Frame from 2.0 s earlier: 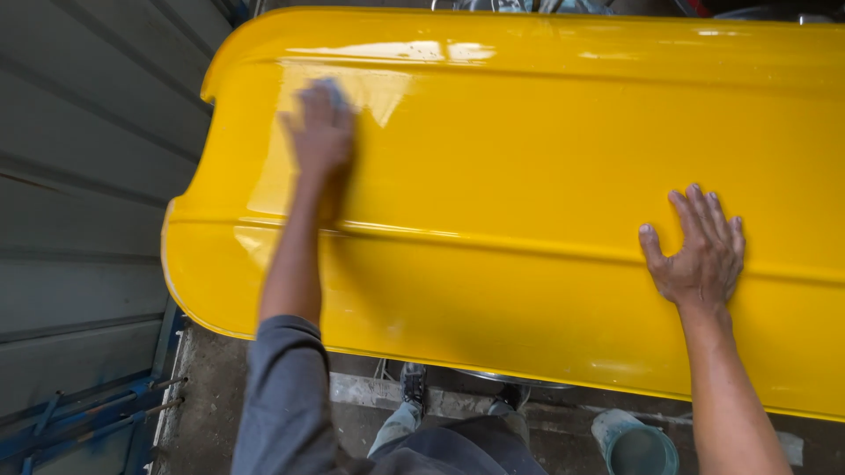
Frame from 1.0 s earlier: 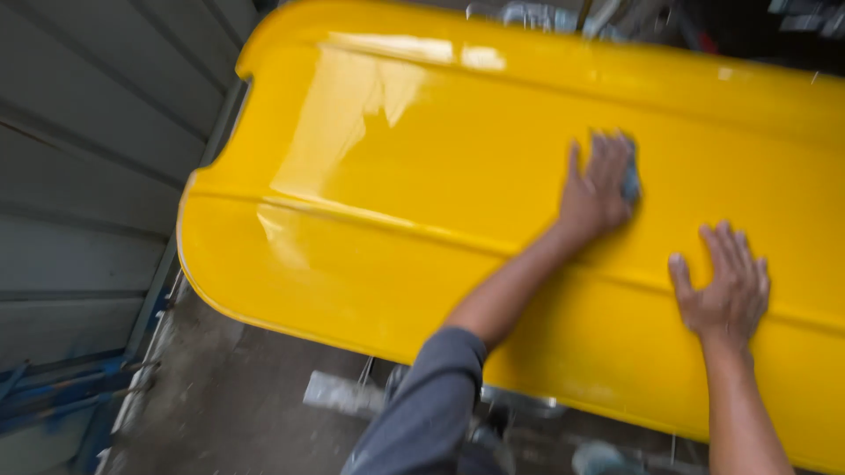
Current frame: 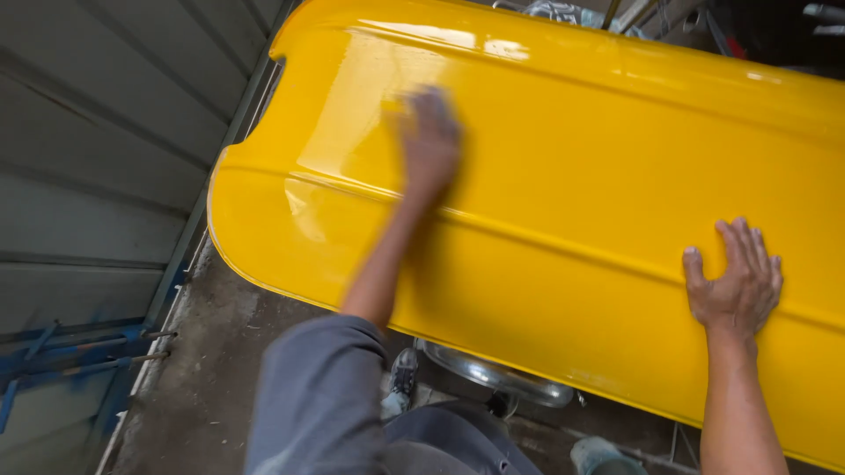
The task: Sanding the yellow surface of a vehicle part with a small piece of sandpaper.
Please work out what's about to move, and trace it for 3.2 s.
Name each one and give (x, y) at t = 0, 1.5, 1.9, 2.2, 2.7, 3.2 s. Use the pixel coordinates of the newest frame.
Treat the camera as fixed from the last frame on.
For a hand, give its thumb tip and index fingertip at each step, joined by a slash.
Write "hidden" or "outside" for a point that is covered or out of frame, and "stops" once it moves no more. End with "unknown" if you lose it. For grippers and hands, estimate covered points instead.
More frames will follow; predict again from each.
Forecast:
small blue-gray sandpaper piece: (430, 106) (301, 162) (384, 179) (449, 180) (420, 143) (325, 70)
left hand: (452, 135)/(440, 101) (329, 172)/(330, 159) (391, 198)/(390, 181) (443, 203)/(443, 187) (435, 172)/(422, 147) (356, 94)/(340, 68)
right hand: (692, 252)/(720, 230) (706, 238)/(728, 218) (714, 233)/(723, 214) unknown

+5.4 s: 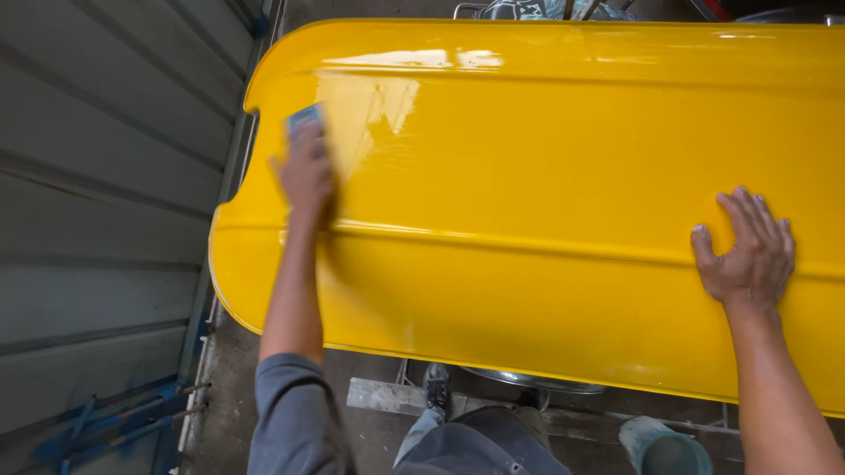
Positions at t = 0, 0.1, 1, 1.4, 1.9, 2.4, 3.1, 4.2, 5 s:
small blue-gray sandpaper piece: (305, 121) (295, 125) (405, 161) (480, 175) (492, 191) (478, 174) (377, 175) (333, 120) (338, 176)
left hand: (328, 158)/(332, 129) (322, 153)/(311, 126) (421, 214)/(418, 177) (470, 196)/(461, 171) (492, 217)/(480, 192) (491, 211)/(482, 184) (390, 201)/(389, 178) (370, 147)/(356, 124) (360, 199)/(361, 184)
right hand: (702, 233)/(723, 209) (703, 232)/(724, 208) (713, 222)/(731, 198) (728, 221)/(744, 199) (717, 222)/(732, 198) (722, 218)/(741, 199) (723, 232)/(744, 207) (718, 240)/(734, 218) (727, 236)/(742, 215)

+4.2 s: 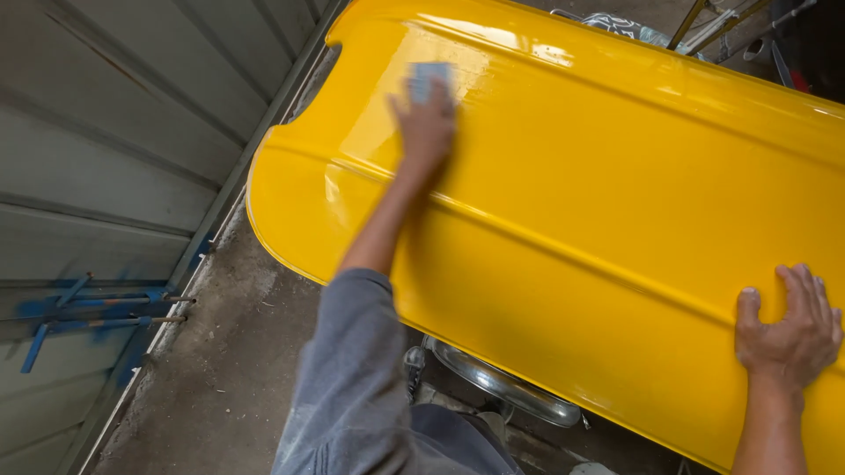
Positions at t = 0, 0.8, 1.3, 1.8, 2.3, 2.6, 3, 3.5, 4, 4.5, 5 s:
small blue-gray sandpaper piece: (430, 82) (416, 134) (366, 144) (364, 130) (330, 138) (544, 187) (500, 104) (445, 62) (453, 67) (407, 64) (397, 63)
left hand: (455, 118)/(449, 93) (429, 163)/(434, 149) (402, 176)/(399, 151) (393, 157)/(387, 135) (371, 158)/(360, 140) (535, 211)/(537, 185) (507, 130)/(502, 103) (462, 91)/(454, 67) (480, 108)/(477, 85) (466, 89)/(464, 69) (483, 105)/(481, 89)
right hand: (758, 307)/(781, 290) (768, 306)/(789, 291) (778, 306)/(806, 291) (785, 306)/(815, 288) (785, 308)/(815, 292) (782, 317)/(807, 302) (772, 315)/(794, 300) (778, 322)/(803, 309) (777, 316)/(808, 300) (782, 320)/(812, 302) (788, 317)/(815, 300)

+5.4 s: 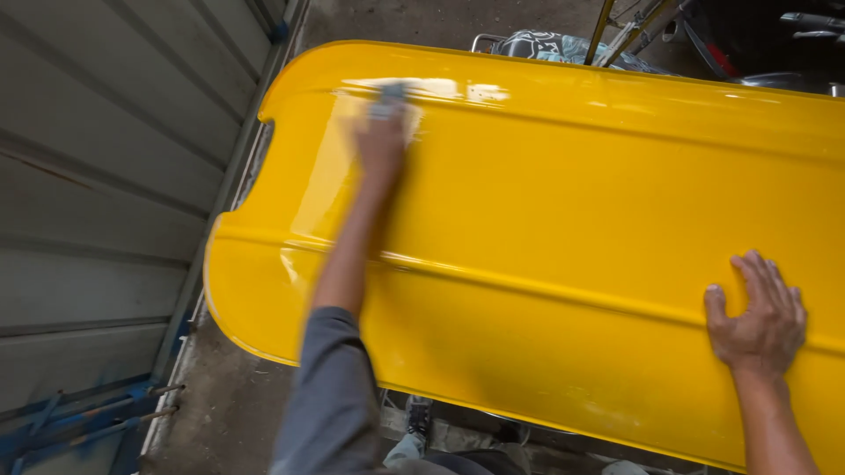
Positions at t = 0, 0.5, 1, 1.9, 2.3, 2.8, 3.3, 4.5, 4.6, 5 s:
small blue-gray sandpaper piece: (389, 99) (503, 117) (551, 148) (443, 178) (315, 167) (514, 189) (604, 245) (506, 225) (485, 215) (429, 209)
left hand: (413, 127)/(421, 113) (501, 144)/(507, 132) (521, 158)/(523, 140) (454, 208)/(450, 181) (365, 190)/(355, 171) (511, 209)/(514, 190) (295, 190)/(273, 163) (269, 206)/(247, 188) (266, 206)/(245, 187) (256, 203)/(245, 186)
right hand: (721, 295)/(740, 276) (723, 292)/(743, 272) (721, 292)/(740, 272) (731, 287)/(748, 271) (740, 282)/(757, 263) (603, 248)/(645, 212) (561, 248)/(626, 195) (474, 234)/(499, 198) (447, 230)/(469, 193) (400, 233)/(415, 191)

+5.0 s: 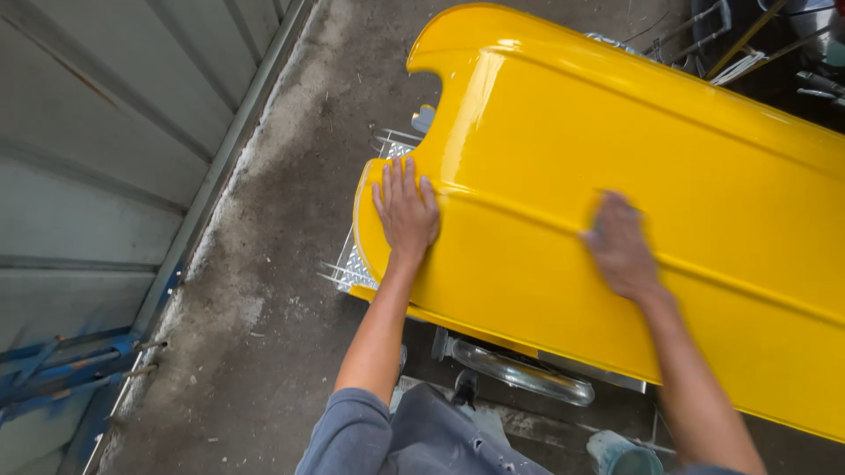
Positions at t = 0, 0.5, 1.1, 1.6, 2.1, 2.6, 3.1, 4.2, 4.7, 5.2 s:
small blue-gray sandpaper piece: (613, 214) (490, 96) (452, 87) (442, 141) (466, 162) (456, 161) (449, 86) (482, 120) (450, 83) (499, 45)
left hand: (425, 183)/(407, 162) (424, 181)/(411, 160) (415, 178)/(400, 157) (412, 178)/(398, 158) (398, 179)/(377, 164) (392, 174)/(377, 162) (399, 179)/(389, 165) (416, 170)/(388, 144) stops
right hand: (574, 234)/(593, 194) (481, 131)/(475, 101) (443, 124)/(433, 92) (438, 167)/(426, 133) (465, 192)/(447, 162) (449, 186)/(434, 165) (442, 113)/(431, 87) (475, 148)/(465, 109) (444, 107)/(432, 77) (490, 73)/(479, 45)

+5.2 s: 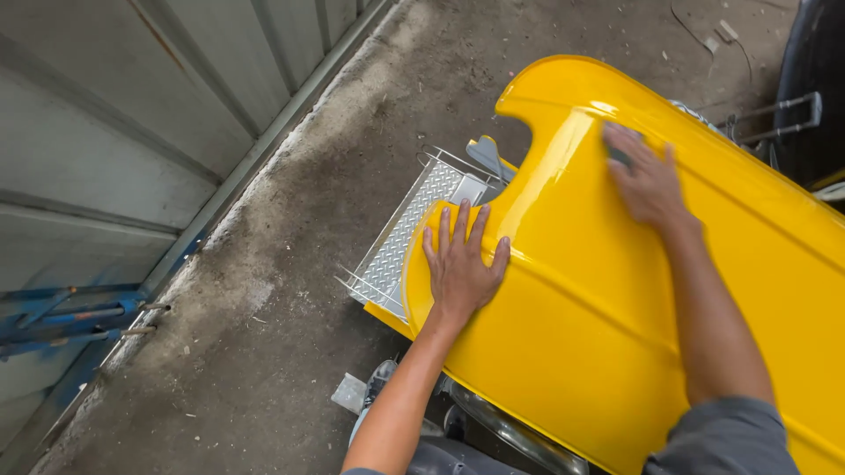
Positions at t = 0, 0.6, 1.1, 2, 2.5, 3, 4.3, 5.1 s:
small blue-gray sandpaper piece: (621, 145) (578, 236) (588, 262) (517, 223) (558, 203) (619, 235) (652, 353) outside
left hand: (504, 249)/(483, 212) (502, 248)/(483, 212) (503, 247)/(483, 212) (489, 245)/(479, 213) (501, 249)/(484, 217) (502, 250)/(482, 216) (607, 270)/(592, 214) (639, 225)/(607, 177)
right hand: (602, 169)/(599, 137) (559, 262)/(564, 218) (570, 269)/(585, 224) (510, 235)/(515, 196) (540, 229)/(552, 184) (596, 257)/(620, 215) (656, 361)/(703, 347) (828, 392)/outside

